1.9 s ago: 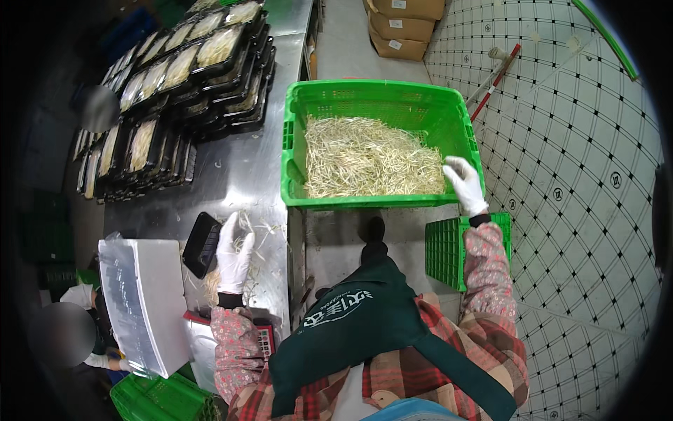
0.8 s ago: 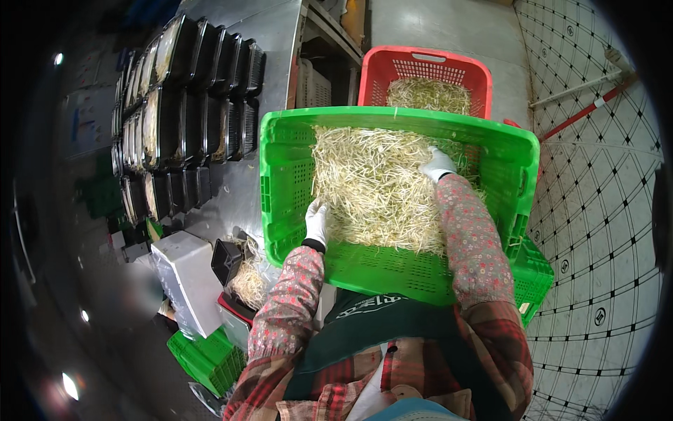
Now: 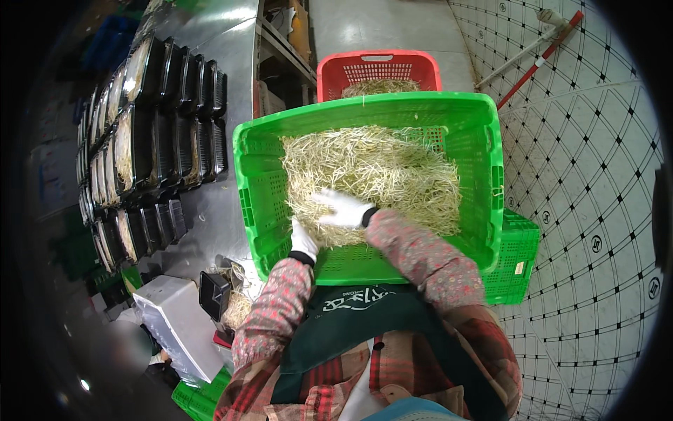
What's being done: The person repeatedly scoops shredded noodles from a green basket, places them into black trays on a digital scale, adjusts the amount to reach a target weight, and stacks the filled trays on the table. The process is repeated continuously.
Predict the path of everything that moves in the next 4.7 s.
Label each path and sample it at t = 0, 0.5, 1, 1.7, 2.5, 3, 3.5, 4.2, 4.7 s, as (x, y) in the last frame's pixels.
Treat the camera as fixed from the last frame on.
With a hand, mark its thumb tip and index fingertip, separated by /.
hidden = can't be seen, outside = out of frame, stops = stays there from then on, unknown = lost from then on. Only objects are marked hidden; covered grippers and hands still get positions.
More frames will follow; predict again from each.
left hand: (293, 212)/(306, 217) (391, 214)/(393, 222) (383, 205)/(398, 215) (388, 189)/(413, 180) (326, 239)/(328, 200) (293, 206)/(287, 188) (329, 241)/(334, 223) (336, 254)/(320, 204) (311, 233)/(312, 209)
right hand: (321, 219)/(313, 195) (401, 167)/(416, 160) (398, 178)/(412, 184) (415, 206)/(435, 187) (380, 192)/(388, 144) (382, 169)/(364, 138) (370, 225)/(357, 208) (363, 238)/(348, 197) (384, 171)/(372, 151)

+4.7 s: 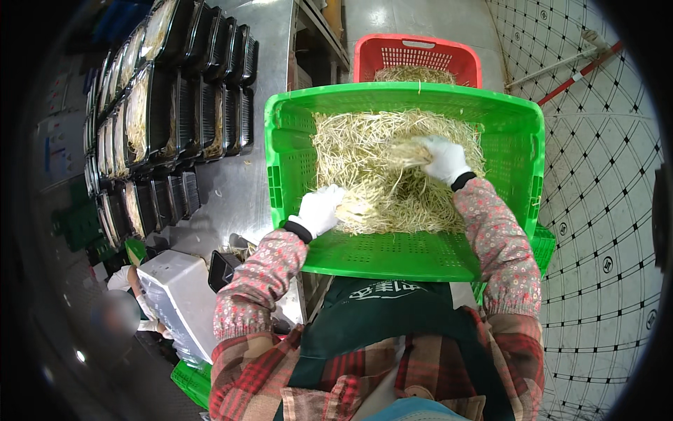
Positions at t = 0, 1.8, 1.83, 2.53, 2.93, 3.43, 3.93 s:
black plastic tray: (223, 270) (223, 270) (223, 270) (234, 264) (237, 262) (222, 304) (243, 338)
bunch of pale shredded noodles: hidden (352, 206) (351, 207) (355, 179) (368, 173) (251, 276) (237, 351)
left hand: (339, 217)/(343, 192) (323, 192)/(324, 182) (317, 198)/(320, 186) (223, 289)/(225, 291) (224, 286)/(227, 286) (230, 315)/(205, 320) (241, 352)/(234, 349)
right hand: (423, 161)/(412, 140) (361, 229)/(357, 176) (361, 228)/(355, 176) (374, 192)/(371, 153) (384, 187)/(381, 145) (267, 256)/(251, 252) (238, 343)/(231, 345)

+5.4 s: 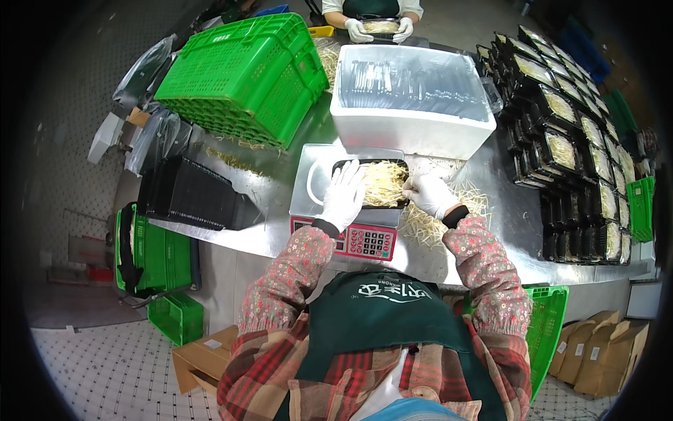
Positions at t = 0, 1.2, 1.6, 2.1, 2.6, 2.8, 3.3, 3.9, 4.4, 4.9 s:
clear plastic lid: hidden hidden hidden hidden hidden hidden (490, 91) (401, 181) (312, 159) (365, 210)
left hand: (362, 186)/(362, 169) (363, 188)/(352, 158) (371, 181)/(371, 163) (373, 179)/(376, 159) (376, 181)/(376, 162) (368, 175)/(364, 151) (289, 176)/(285, 160) (273, 153)/(323, 144) (280, 178)/(270, 169) (335, 212)/(325, 185)
right hand: (406, 191)/(409, 190) (456, 196)/(458, 186) (399, 184)/(403, 180) (444, 193)/(449, 183) (370, 175)/(384, 150) (466, 106)/(476, 98) (496, 100)/(499, 106) (449, 167)/(438, 152) (384, 200)/(388, 198) (400, 195)/(392, 182)

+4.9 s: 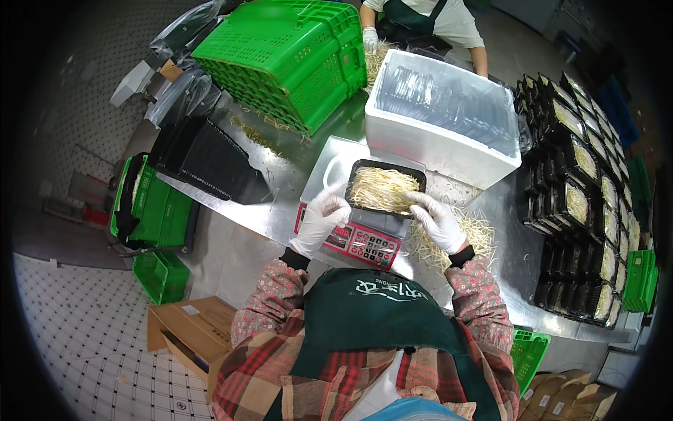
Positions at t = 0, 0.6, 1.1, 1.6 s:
black plastic tray: (385, 188) (384, 189) (383, 188) (409, 190)
bunch of pale shredded noodles: (384, 189) (384, 190) (383, 190) (410, 190)
clear plastic lid: (376, 214) (384, 189) (384, 188) (411, 189)
left hand: (346, 209)/(342, 180) (357, 166)/(360, 159) (347, 186)/(345, 182) (365, 195)/(361, 194)
right hand: (414, 208)/(408, 193) (412, 169)/(413, 173) (419, 187)/(425, 194) (434, 225)/(444, 223)

